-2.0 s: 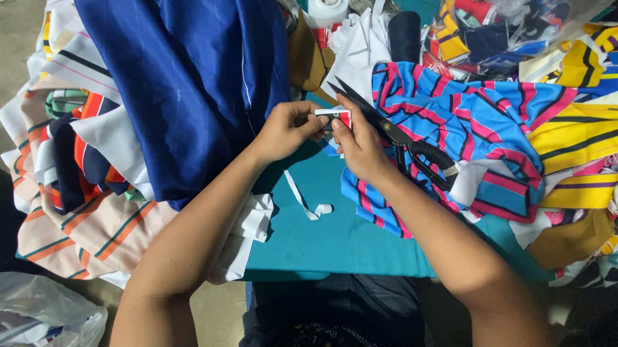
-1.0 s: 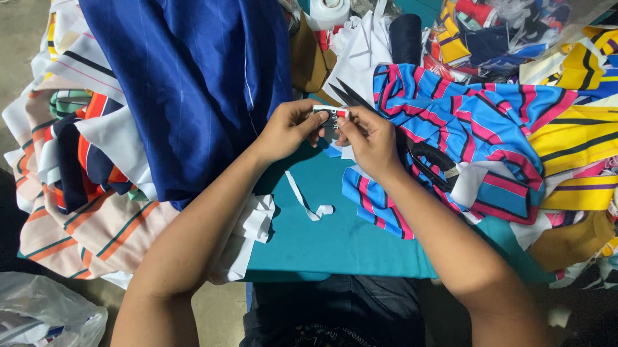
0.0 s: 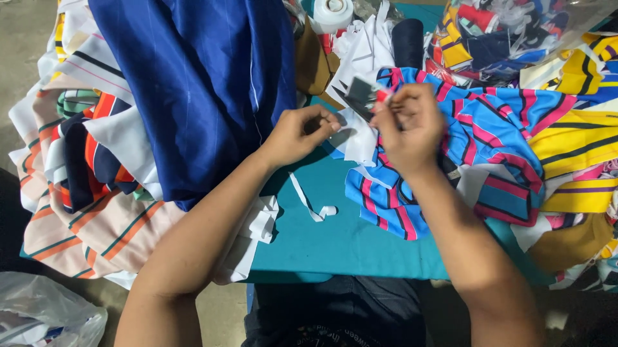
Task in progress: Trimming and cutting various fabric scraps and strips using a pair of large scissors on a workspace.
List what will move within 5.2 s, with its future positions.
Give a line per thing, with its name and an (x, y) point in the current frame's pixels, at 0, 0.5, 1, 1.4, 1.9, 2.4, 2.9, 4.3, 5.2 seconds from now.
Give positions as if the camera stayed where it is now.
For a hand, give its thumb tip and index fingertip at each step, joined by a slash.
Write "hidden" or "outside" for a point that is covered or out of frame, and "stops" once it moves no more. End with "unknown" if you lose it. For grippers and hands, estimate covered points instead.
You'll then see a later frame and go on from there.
large black scissors: (396, 135) (396, 135) (396, 135) (396, 135) (396, 135) (396, 135) (396, 135) (399, 122) (363, 145)
left hand: (338, 121)/(338, 122) (341, 131)/(339, 131) (339, 132)/(339, 133) (338, 128)/(338, 131) (342, 138)/(340, 135) (341, 141)/(341, 136) (347, 135)/(343, 135) (345, 134)/(343, 127) (361, 133)/(361, 155)
right hand: (379, 102)/(394, 98) (593, 3)/(574, 13) (442, 132)/(449, 97) (425, 128)/(424, 114) (425, 125)/(420, 123) (422, 125)/(417, 124) (417, 141)/(411, 129) (396, 135)/(406, 123) (371, 155)/(381, 134)

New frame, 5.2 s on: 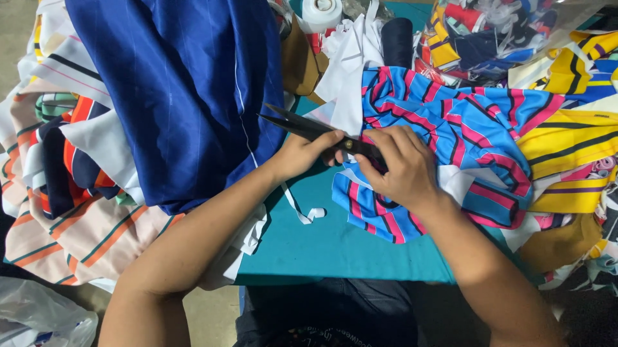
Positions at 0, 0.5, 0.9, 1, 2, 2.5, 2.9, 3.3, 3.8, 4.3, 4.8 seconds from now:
large black scissors: (348, 144) (333, 129) (339, 130) (343, 133) (411, 81) (423, 78) (425, 77) (426, 75) (447, 72) (456, 72) (459, 77)
blue fabric with pink and black stripes: (444, 141) (444, 141) (444, 141) (444, 141) (427, 144) (419, 144) (420, 146) (420, 145) (416, 146) (410, 135) (412, 130)
left hand: (345, 131)/(346, 154) (324, 107)/(335, 134) (330, 113)/(339, 141) (333, 118)/(342, 144) (323, 125)/(319, 113) (323, 134)/(332, 124) (320, 138)/(332, 125) (319, 138)/(330, 126) (308, 116)/(312, 100) (316, 63)/(324, 3) (347, 140)/(352, 131)
right hand: (356, 154)/(365, 132) (365, 166)/(357, 130) (370, 169)/(366, 116) (371, 174)/(369, 124) (400, 131)/(424, 106) (403, 126)/(426, 105) (405, 123)/(426, 103) (406, 121)/(427, 102) (416, 115)/(442, 94) (421, 113)/(455, 91) (427, 113)/(459, 92)

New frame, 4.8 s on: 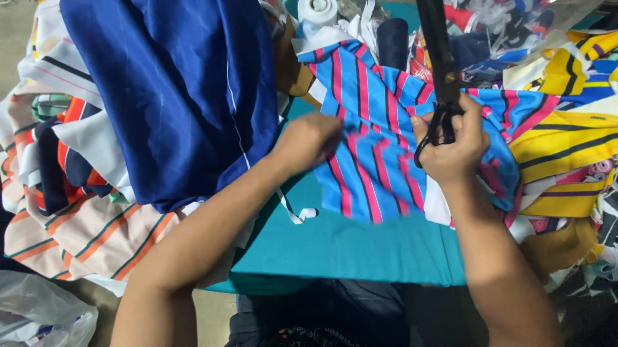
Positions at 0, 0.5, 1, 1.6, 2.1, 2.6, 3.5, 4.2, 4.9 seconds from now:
large black scissors: (448, 77) (394, 92) (441, 69) (394, 98) (393, 90) (418, 77) (420, 78) (475, 72) (475, 79)
left hand: (338, 141)/(343, 132) (321, 121)/(314, 110) (346, 165)/(342, 150) (312, 98)/(308, 102) (334, 120)/(331, 74) (322, 117)/(340, 114) (288, 106)/(308, 84) (332, 94)/(331, 89) (338, 70)/(313, 84)
right hand: (417, 114)/(448, 92) (393, 136)/(412, 116) (437, 95)/(463, 83) (395, 124)/(414, 112) (402, 129)/(418, 108) (407, 122)/(432, 101) (411, 127)/(436, 106) (429, 107)/(465, 91) (426, 112)/(468, 97)

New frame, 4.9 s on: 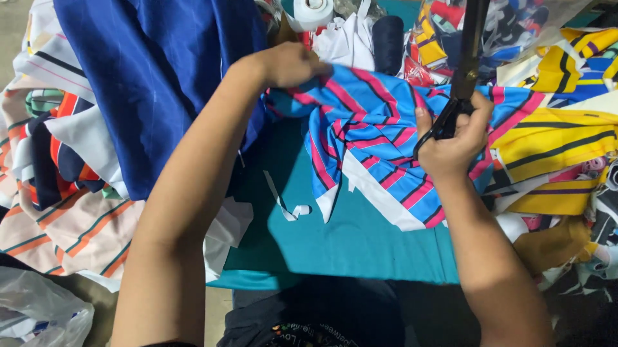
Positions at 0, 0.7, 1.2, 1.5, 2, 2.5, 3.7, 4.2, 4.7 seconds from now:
large black scissors: (468, 75) (474, 78) (454, 85) (460, 79) (388, 88) (388, 91) hidden (422, 89) (397, 87)
blue fabric with pink and black stripes: (396, 130) (387, 141) (375, 146) (368, 121) (363, 120) (361, 123) (393, 122) (375, 112) (372, 113)
left hand: (333, 67)/(309, 81) (352, 102)/(340, 91) (343, 121)/(350, 101) (365, 34)/(347, 10) (325, 113)/(308, 127) (289, 93)/(292, 70) (286, 100)/(302, 72) (338, 128)/(314, 107) (335, 132)/(337, 114)
right hand: (420, 109)/(462, 94) (425, 109)/(468, 94) (412, 116)/(455, 98) (414, 112)/(456, 91) (391, 137)/(410, 113) (394, 140)/(410, 113) unknown

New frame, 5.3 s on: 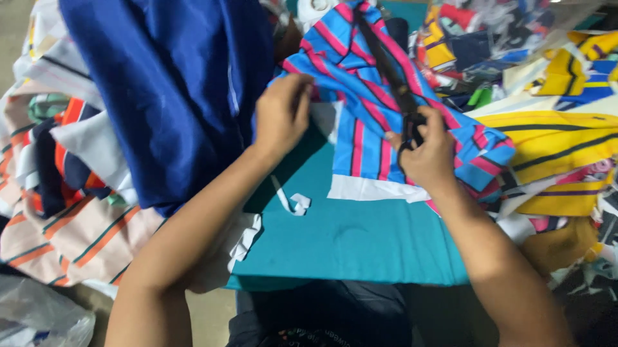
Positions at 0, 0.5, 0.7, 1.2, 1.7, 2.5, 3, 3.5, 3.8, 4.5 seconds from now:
large black scissors: (402, 91) (404, 90) (408, 89) (419, 87) stops
left hand: (311, 91)/(314, 83) (302, 59)/(310, 32) (321, 36)/(335, 12) (345, 136)/(340, 130) (341, 81)/(316, 69) (321, 46)/(288, 32) (316, 51)/(318, 40) (337, 132)/(326, 106) (341, 146)/(337, 142) (348, 163)/(350, 117)
right hand: (392, 135)/(416, 114) (389, 139)/(415, 114) (391, 139)/(416, 112) (396, 129)/(421, 109) stops

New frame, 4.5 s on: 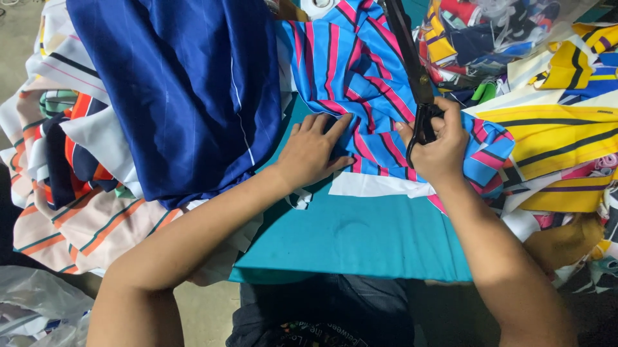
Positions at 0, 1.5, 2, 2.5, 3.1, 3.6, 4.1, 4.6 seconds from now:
large black scissors: (422, 80) (431, 79) (438, 75) (427, 71) (413, 83) (397, 114) (400, 113) (431, 100)
blue fabric with pink and black stripes: (379, 108) (377, 110) (380, 106) (371, 107) (371, 115) (367, 114) (374, 114) (369, 111)
left hand: (350, 158)/(352, 112) (335, 116)/(343, 103) (330, 128)/(326, 73) (334, 149)/(357, 123) (340, 159)/(350, 123) (319, 146)/(332, 95) (330, 147)/(333, 127) (337, 148)/(349, 123)
right hand: (400, 122)/(427, 101) (412, 120)/(440, 101) (412, 118)/(445, 99) (410, 119)/(437, 97) (413, 131)/(433, 105) (410, 154)/(422, 132) (400, 151)/(418, 131) (423, 144)/(447, 124)

